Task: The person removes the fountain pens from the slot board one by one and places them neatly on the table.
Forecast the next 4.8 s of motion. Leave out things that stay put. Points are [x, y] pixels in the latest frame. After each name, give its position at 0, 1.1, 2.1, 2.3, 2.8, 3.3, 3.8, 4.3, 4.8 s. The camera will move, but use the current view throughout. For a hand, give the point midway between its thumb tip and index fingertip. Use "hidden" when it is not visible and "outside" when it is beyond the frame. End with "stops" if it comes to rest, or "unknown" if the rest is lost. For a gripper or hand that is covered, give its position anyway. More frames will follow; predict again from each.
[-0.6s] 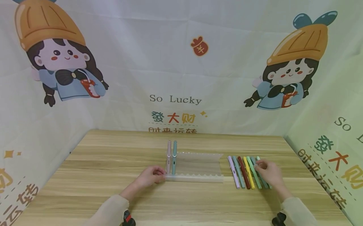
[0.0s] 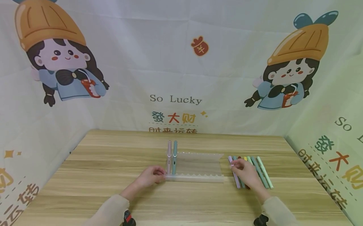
teal blue fountain pen: [175, 158] [175, 158] [175, 158] [175, 158] [175, 158] [175, 157] [177, 155] [184, 152] [195, 153]
right hand: [224, 162] [195, 159] [176, 158] [174, 157] [172, 156] [172, 155] [174, 152] [181, 147] [191, 148]

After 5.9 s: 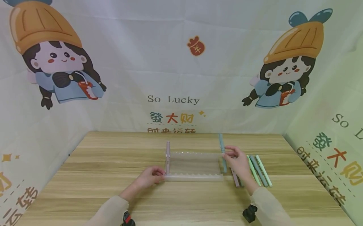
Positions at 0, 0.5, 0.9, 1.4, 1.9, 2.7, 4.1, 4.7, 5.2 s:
teal blue fountain pen: [223, 153] [237, 153] [248, 155] [260, 159] [269, 162] [272, 169] [269, 171] stops
right hand: [217, 148] [229, 148] [239, 149] [250, 153] [259, 156] [262, 164] [259, 165] [252, 160] [235, 159]

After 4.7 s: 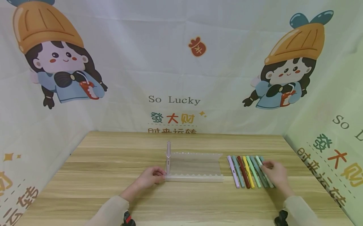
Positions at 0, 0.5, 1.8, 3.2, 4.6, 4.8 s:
right hand: [252, 161] [236, 160] [205, 157] [178, 157] [167, 155] [166, 155]

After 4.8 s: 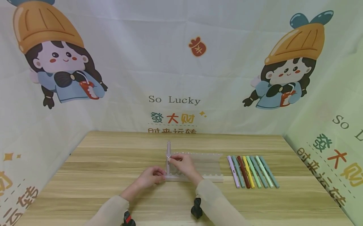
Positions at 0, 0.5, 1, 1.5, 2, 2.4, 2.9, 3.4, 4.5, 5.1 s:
dusty pink fountain pen: [168, 158] [169, 157] [171, 157] [179, 154] [190, 153] [204, 152] [219, 152] [233, 154] [265, 162] [278, 167]
right hand: [166, 155] [165, 156] [167, 153] [175, 150] [186, 146] [199, 144] [213, 145] [225, 147] [255, 154] [266, 158]

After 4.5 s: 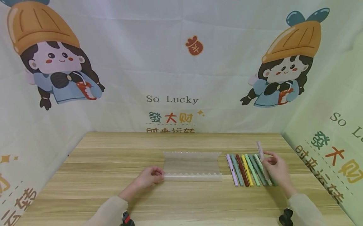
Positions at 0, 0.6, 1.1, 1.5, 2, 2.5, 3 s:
dusty pink fountain pen: [264, 161] [276, 165] [277, 167] [276, 170] [274, 170] [273, 169] hidden
right hand: [253, 152] [265, 156] [265, 160] [265, 162] [263, 162] [261, 162] unknown

